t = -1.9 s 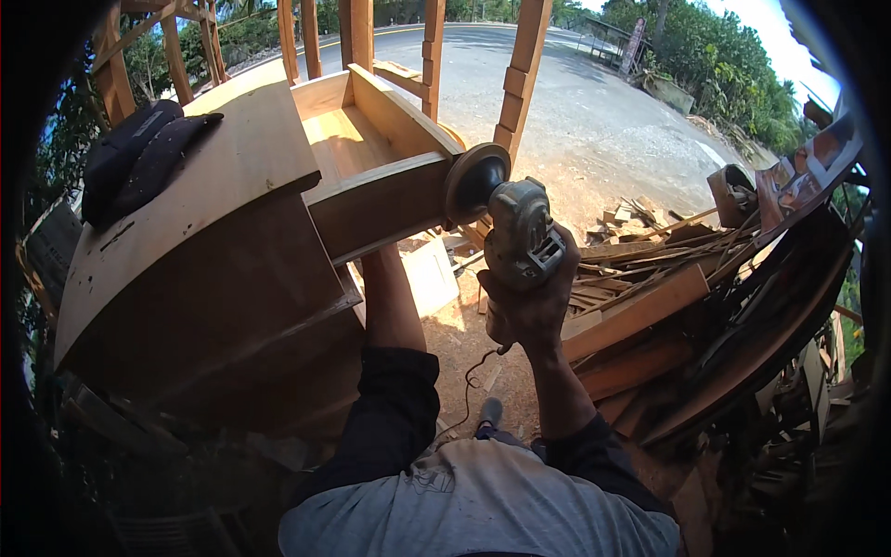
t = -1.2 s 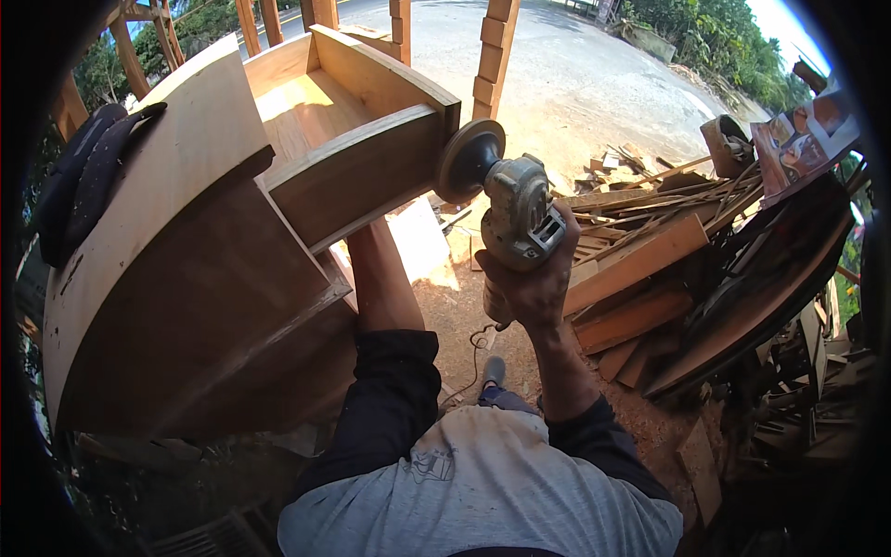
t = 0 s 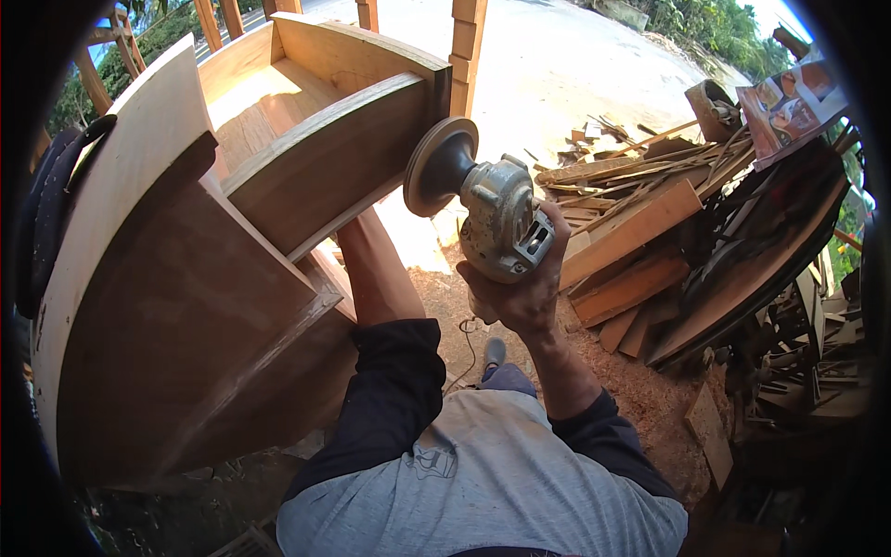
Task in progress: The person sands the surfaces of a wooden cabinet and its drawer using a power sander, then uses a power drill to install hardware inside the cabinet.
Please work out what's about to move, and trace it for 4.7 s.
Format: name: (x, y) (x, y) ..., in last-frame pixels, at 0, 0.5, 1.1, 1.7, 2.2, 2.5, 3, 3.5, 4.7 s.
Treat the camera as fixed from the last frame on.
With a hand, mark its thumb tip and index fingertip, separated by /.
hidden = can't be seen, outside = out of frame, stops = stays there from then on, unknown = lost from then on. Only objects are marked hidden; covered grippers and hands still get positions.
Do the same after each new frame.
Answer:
yellow angle grinder with sanding disc: (497, 226) (501, 255) (513, 182) (504, 212) (490, 243) (511, 234) (477, 165) (462, 185) (460, 177)
wide pale wooden drawer: (327, 118) (330, 117) (322, 115) (323, 114) (318, 121) (322, 124) (293, 113) (216, 193) (183, 235)
left hand: (306, 137)/(331, 105) (306, 140)/(332, 108) (307, 139)/(334, 105) (308, 132)/(336, 99) (306, 134)/(334, 99) (317, 122)/(352, 88) (403, 149)/(390, 130) (297, 143)/(249, 121) (306, 226)/(287, 235)
right hand: (460, 267)/(535, 200) (471, 292)/(529, 233) (468, 240)/(559, 153) (466, 258)/(543, 188) (458, 277)/(523, 221) (487, 259)/(537, 216) (464, 185)/(488, 154) (455, 191)/(457, 162) (452, 177)/(446, 157)

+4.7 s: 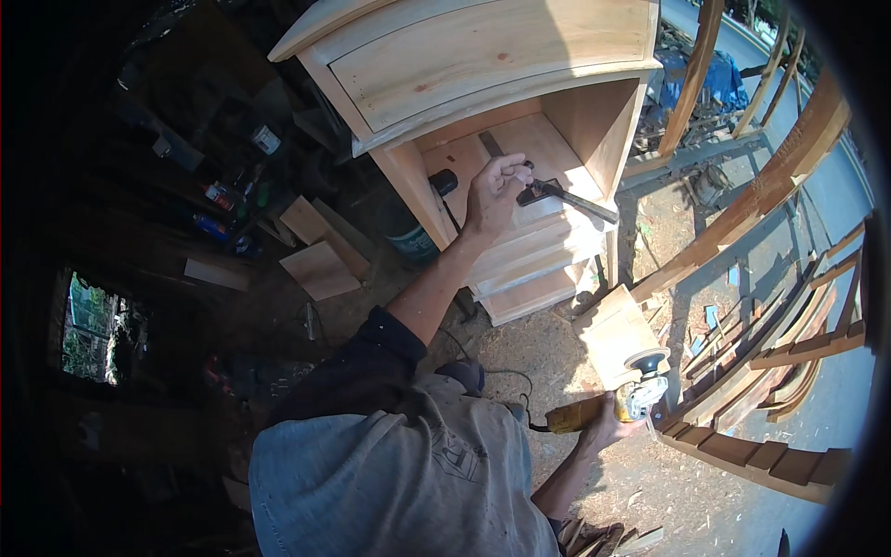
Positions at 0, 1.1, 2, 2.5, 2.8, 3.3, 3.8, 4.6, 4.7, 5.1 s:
yellow angle grinder with sanding disc: (610, 405) (620, 312) (691, 267) (736, 175) (744, 134) (736, 133) (732, 147) (717, 170) (715, 175) (734, 145)
wide pale wooden drawer: (487, 56) (490, 38) (484, 62) (498, 78) (512, 77) (516, 82) (512, 85) (505, 79) (505, 76) (496, 79)
left hand: (527, 174)/(525, 158) (474, 92)/(454, 60) (465, 121)/(464, 114) (461, 106)/(462, 87) (544, 90)/(527, 76) (576, 84)/(544, 75) (582, 81)/(543, 74) (586, 80)/(546, 77) (585, 80)/(547, 75) (571, 83)/(539, 76)
right hand: (611, 393)/(646, 399) (609, 315)/(636, 295) (686, 267)/(694, 240) (741, 175)/(720, 149) (750, 132)/(721, 108) (741, 129)/(713, 108) (735, 144)/(711, 121) (721, 173)/(697, 136) (717, 180)/(695, 143) (737, 144)/(715, 113)

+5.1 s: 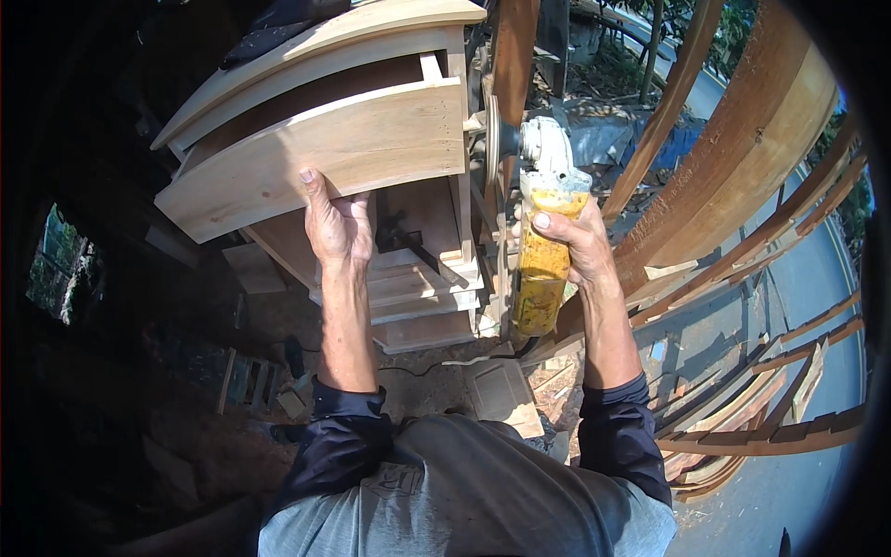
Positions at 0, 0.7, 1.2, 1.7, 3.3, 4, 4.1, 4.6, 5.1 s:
yellow angle grinder with sanding disc: (548, 220) (534, 226) (526, 251) (512, 308) (483, 368) (456, 434) (451, 433) (450, 411) (466, 382)
wide pale wooden drawer: (315, 149) (319, 150) (318, 146) (322, 147) (399, 91) (399, 91) (399, 91) hidden hidden
whitish wooden drawer: (415, 305) (415, 305) (415, 305) (415, 305) (415, 305) (415, 305) (415, 305) (415, 305) (413, 286)
left hand: (303, 172)/(320, 154) (307, 170)/(328, 154) (308, 168)/(324, 152) (331, 191)/(291, 168) (342, 373)/(329, 356) (338, 409)/(335, 406) (355, 411)/(353, 408) (392, 331)/(395, 328) (390, 321)/(391, 292)
right hand: (538, 219)/(541, 179) (521, 230)/(523, 190) (514, 254)/(521, 213) (499, 306)/(516, 279) (486, 345)/(492, 334) (463, 416)/(470, 412) (455, 418)/(465, 412) (455, 403)/(456, 399) (472, 377)/(467, 371)

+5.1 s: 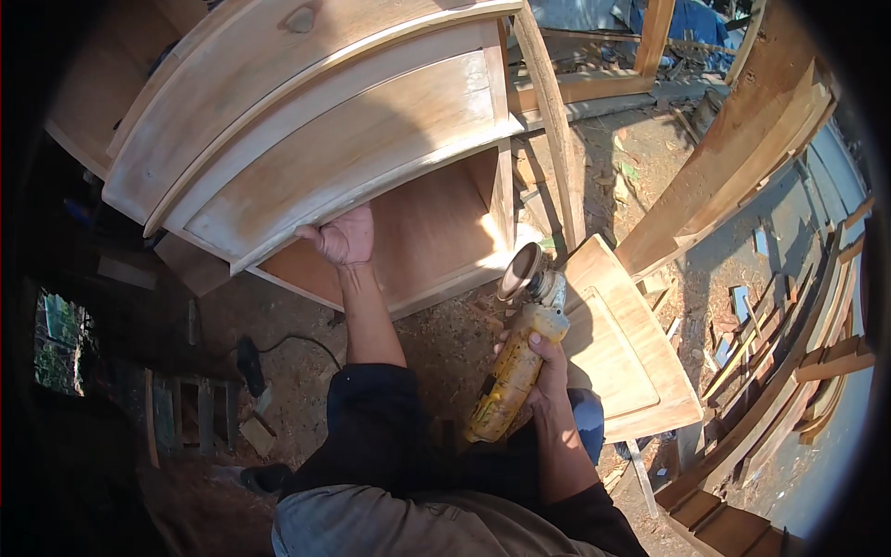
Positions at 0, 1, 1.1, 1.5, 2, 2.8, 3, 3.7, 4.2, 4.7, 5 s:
yellow angle grinder with sanding disc: (523, 352) (589, 304) (596, 307) (595, 322) (575, 324) (556, 333) (555, 331) (554, 335) (559, 326) (576, 331) (573, 323)
whitish wooden drawer: (341, 146) (333, 168) (332, 171) (330, 179) (358, 171) (346, 161) (346, 164) (338, 149) (327, 151) (340, 155) (316, 169)
left hand: (300, 239)/(304, 181) (256, 243)/(302, 221) (257, 251)/(300, 226) (281, 233)/(307, 225) (360, 231)/(311, 156) (328, 220)/(301, 145) (333, 220)/(305, 146) (344, 211)/(316, 148) (347, 235)/(317, 219) (299, 209)/(315, 161) (294, 211)/(308, 158)
right hand: (537, 336)/(519, 326) (600, 294)/(582, 269) (610, 294)/(593, 269) (605, 314)/(581, 286) (581, 319)/(562, 292) (561, 327)/(546, 303) (559, 324)/(544, 300) (559, 330)/(546, 307) (562, 325)/(549, 302) (594, 315)/(561, 310) (594, 297)/(558, 286)

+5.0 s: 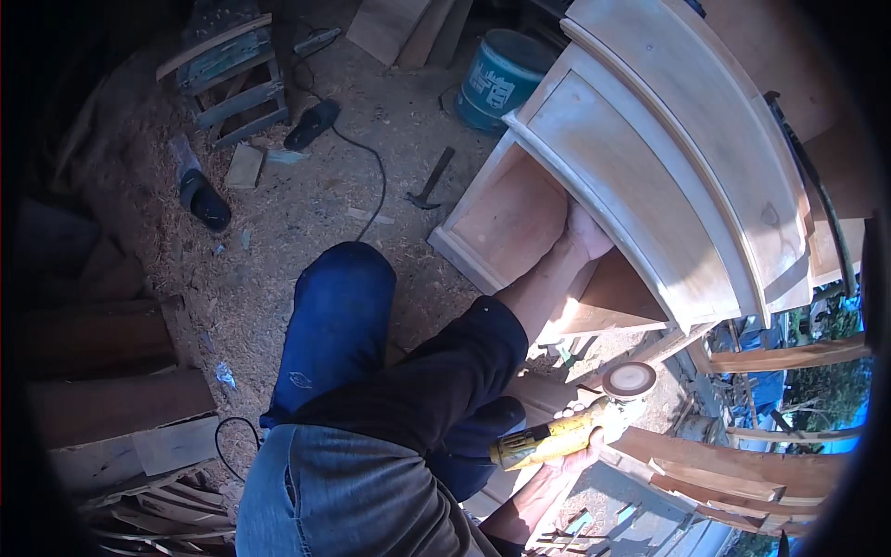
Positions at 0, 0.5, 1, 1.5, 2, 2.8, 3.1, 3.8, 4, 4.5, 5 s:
yellow angle grinder with sanding disc: (574, 429) (568, 435) (636, 445) (648, 449) (660, 453) (656, 443) (635, 437) (671, 441) (667, 441) (650, 439) (634, 437)
whitish wooden drawer: (633, 192) (633, 206) (638, 222) (644, 220) (631, 255) (634, 257) (632, 259) (637, 260) stops
left hand: (581, 168)/(627, 170) (587, 172)/(623, 178) (559, 182)/(587, 209) (557, 175)/(593, 206) (550, 199)/(595, 200) (570, 201)/(602, 198) (574, 203)/(601, 198) (628, 265)/(623, 242) (629, 268)/(626, 244) (633, 274)/(627, 248) (635, 271)/(628, 247)
right hand: (603, 434)/(591, 404) (601, 434)/(599, 408) (646, 446)/(649, 423) (660, 448)/(665, 424) (673, 454)/(676, 424) (665, 439)/(672, 411) (645, 429)/(654, 409) (681, 441)/(684, 411) (678, 438)/(679, 410) (660, 436)/(664, 408) (643, 430)/(651, 408)

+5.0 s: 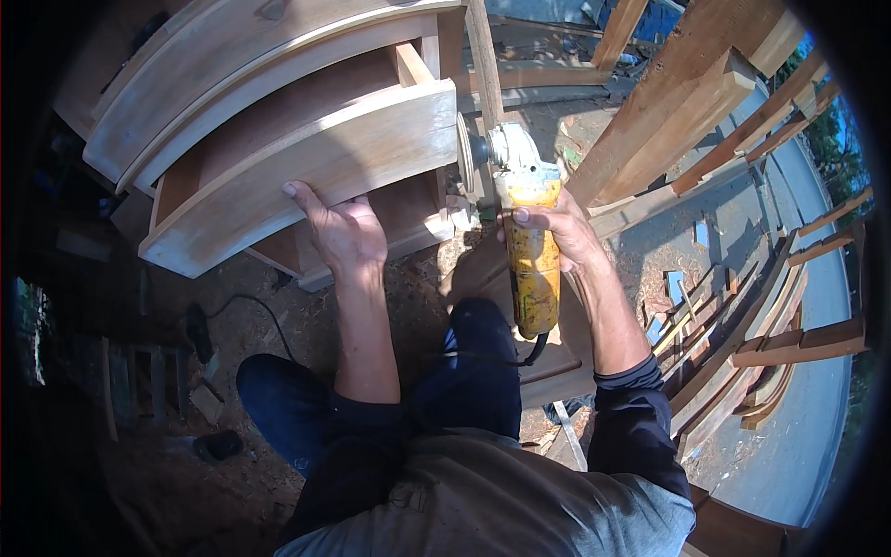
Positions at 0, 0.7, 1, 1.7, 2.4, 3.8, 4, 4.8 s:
yellow angle grinder with sanding disc: (529, 223) (524, 232) (523, 235) (543, 194) (532, 217) (357, 330) (301, 357) (263, 505)
whitish wooden drawer: (299, 167) (301, 166) (299, 164) (299, 166) hidden (296, 159) (296, 159) (274, 130)
right hand: (518, 212)/(514, 183) (516, 222)/(507, 193) (514, 225)/(506, 196) (537, 183)/(521, 154) (526, 207)/(516, 182) (341, 297)/(325, 314) (281, 321)/(282, 339) (266, 184)/(262, 136)

